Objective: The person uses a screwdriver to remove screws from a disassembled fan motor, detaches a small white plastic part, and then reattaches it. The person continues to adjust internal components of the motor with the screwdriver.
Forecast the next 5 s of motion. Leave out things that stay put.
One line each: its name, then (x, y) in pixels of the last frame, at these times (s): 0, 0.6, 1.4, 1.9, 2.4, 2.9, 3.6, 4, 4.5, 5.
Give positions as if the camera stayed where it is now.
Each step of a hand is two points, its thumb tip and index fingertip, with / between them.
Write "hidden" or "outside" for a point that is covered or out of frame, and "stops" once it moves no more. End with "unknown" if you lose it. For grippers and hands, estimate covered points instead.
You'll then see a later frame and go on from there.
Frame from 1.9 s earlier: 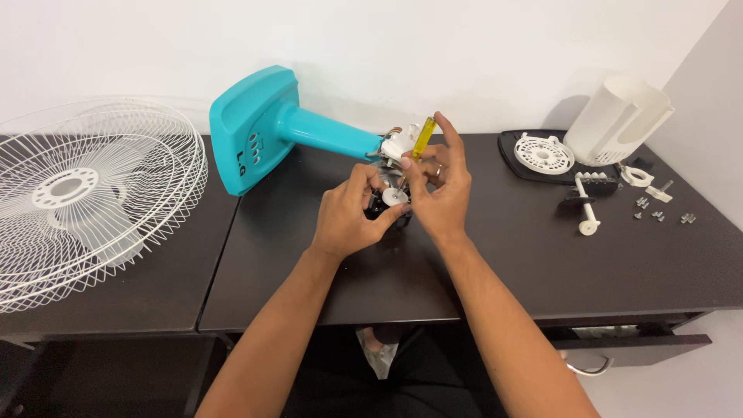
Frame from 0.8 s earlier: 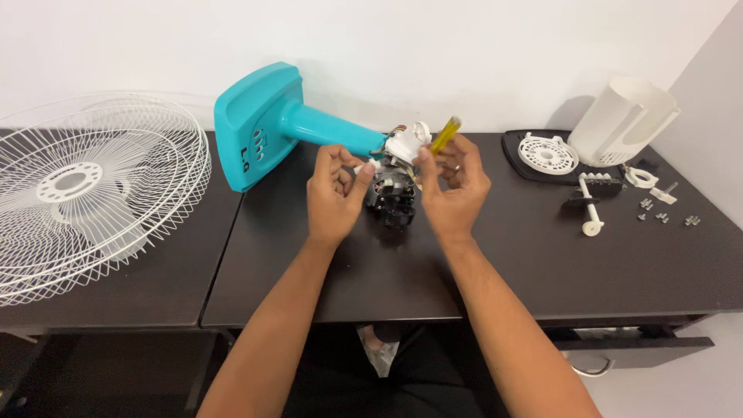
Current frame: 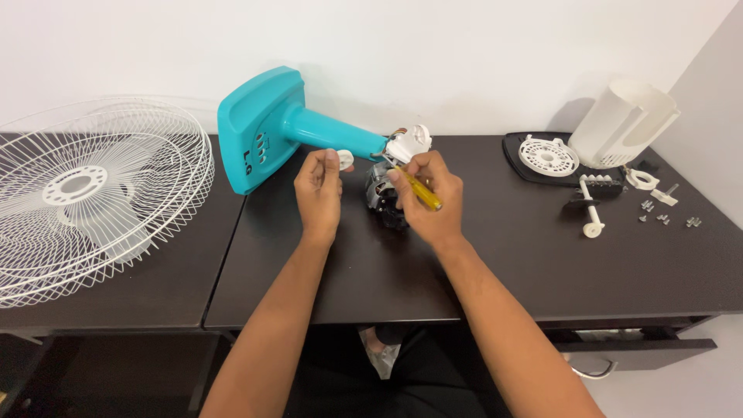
yellow-handled screwdriver: (418, 189) (379, 210) (382, 209) (387, 204) (410, 181) (400, 182) stops
small white plastic gear: (344, 159) (333, 159) (331, 160) (336, 162) (355, 167) (356, 165) (357, 165) (359, 167) stops
left hand: (332, 151)/(342, 158) (320, 152)/(331, 161) (320, 153)/(330, 162) (326, 156)/(334, 164) (361, 175)/(351, 170) (361, 179)/(352, 154) (359, 178)/(354, 155) (359, 179)/(357, 156) (364, 179)/(361, 160) (368, 177)/(360, 162)
right hand: (393, 173)/(410, 175) (352, 205)/(366, 196) (370, 206)/(370, 194) (374, 202)/(377, 191) (393, 173)/(399, 160) (382, 179)/(384, 172) stops

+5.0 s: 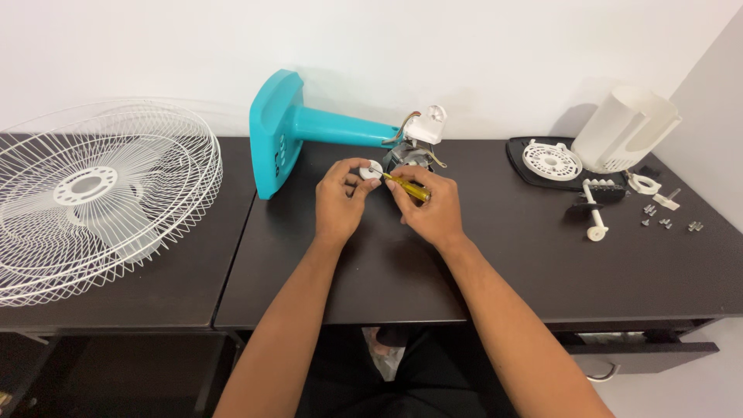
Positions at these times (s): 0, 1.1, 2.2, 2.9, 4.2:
left hand: (377, 180)/(368, 165) (369, 167)/(370, 183) (358, 164)/(366, 171) stops

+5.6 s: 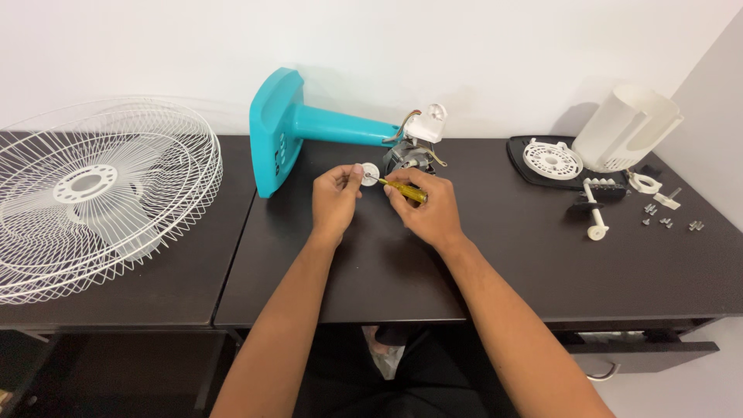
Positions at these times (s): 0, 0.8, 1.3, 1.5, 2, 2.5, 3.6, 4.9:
left hand: (361, 167)/(366, 171) (355, 165)/(360, 173) (359, 163)/(362, 173) (362, 165)/(363, 176) (361, 163)/(362, 175) (361, 164)/(348, 164) (367, 171)/(347, 163) (362, 169)/(355, 164)

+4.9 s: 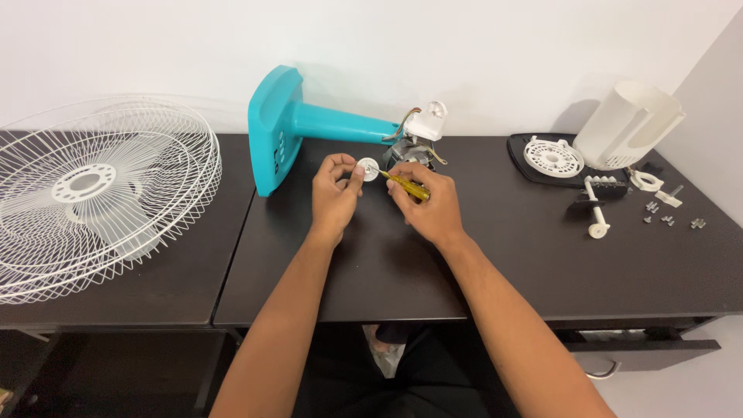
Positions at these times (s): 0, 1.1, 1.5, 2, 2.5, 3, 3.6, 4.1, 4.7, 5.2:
yellow-handled screwdriver: (405, 185) (405, 185) (406, 185) (406, 184) (407, 185) (439, 173) (418, 185) (417, 191) stops
small white plastic gear: (367, 168) (367, 168) (366, 168) (369, 169) (365, 166) (365, 170) (376, 178) (381, 188) (376, 181) (374, 176)
left hand: (362, 168)/(355, 163) (361, 167)/(352, 162) (361, 167)/(351, 163) (364, 169)/(351, 163) (362, 169)/(348, 162) (363, 171)/(365, 162) (372, 179)/(376, 171) (377, 186)/(382, 178) (370, 176)/(373, 174) (366, 172)/(370, 170)
right hand: (389, 184)/(391, 175) (388, 183)/(390, 176) (389, 183)/(390, 175) (389, 183)/(390, 174) (390, 181)/(393, 169) (418, 160)/(421, 171) (402, 188)/(387, 181) (401, 195)/(381, 191) (399, 186)/(381, 187) (399, 185)/(384, 188)

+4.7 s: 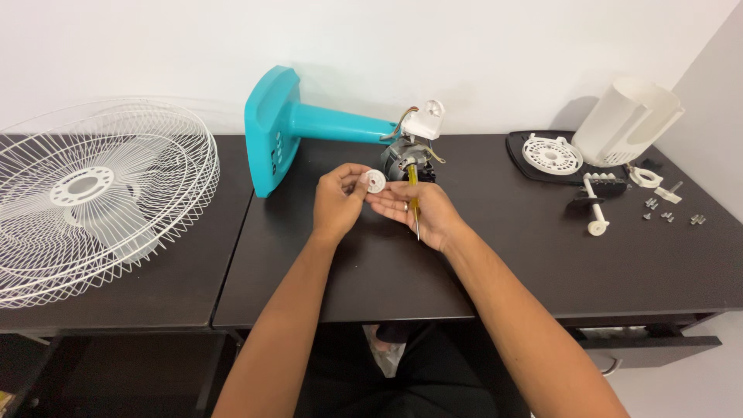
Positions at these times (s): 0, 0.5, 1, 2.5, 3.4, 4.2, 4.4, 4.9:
yellow-handled screwdriver: (413, 192) (413, 192) (414, 189) (676, 206) (679, 213) (658, 210) (606, 217) (492, 171)
small white plastic gear: (374, 181) (372, 176) (370, 176) (659, 204) (627, 197) (611, 208) stops
left hand: (367, 176)/(371, 174) (363, 172)/(367, 169) (362, 171)/(367, 169) (643, 204)/(657, 194) (621, 198)/(622, 192) (513, 171)/(518, 168) (428, 159)/(431, 155) (419, 191)/(412, 161)
right hand: (397, 185)/(379, 186) (397, 184)/(381, 187) (397, 182)/(384, 187) (673, 207)/(670, 196) (667, 210)/(676, 206) (658, 206)/(666, 200) (604, 196)/(612, 197) (500, 140)/(497, 129)

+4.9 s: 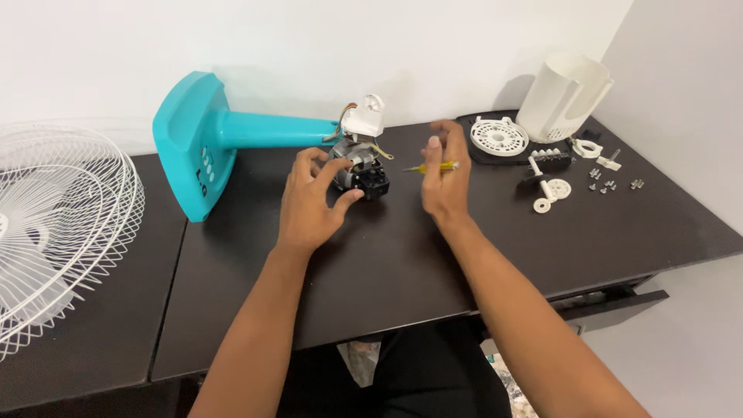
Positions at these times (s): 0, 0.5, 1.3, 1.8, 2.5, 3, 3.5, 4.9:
yellow-handled screwdriver: (432, 167) (424, 170) (401, 167) (393, 180) (394, 180) (390, 187) (402, 177) (387, 190)
left hand: (360, 196)/(347, 165) (347, 191)/(337, 172) (332, 191)/(322, 176) (334, 192)/(323, 177) (337, 189)/(332, 173) (349, 194)/(339, 174) (352, 195)/(340, 177) (346, 192)/(334, 177)
right hand: (436, 133)/(432, 121) (407, 153)/(414, 157) (394, 172)/(395, 154) (385, 174)/(382, 172) (387, 175)/(383, 174) (383, 180)/(381, 177) (396, 171)/(395, 167) (379, 186)/(377, 182)

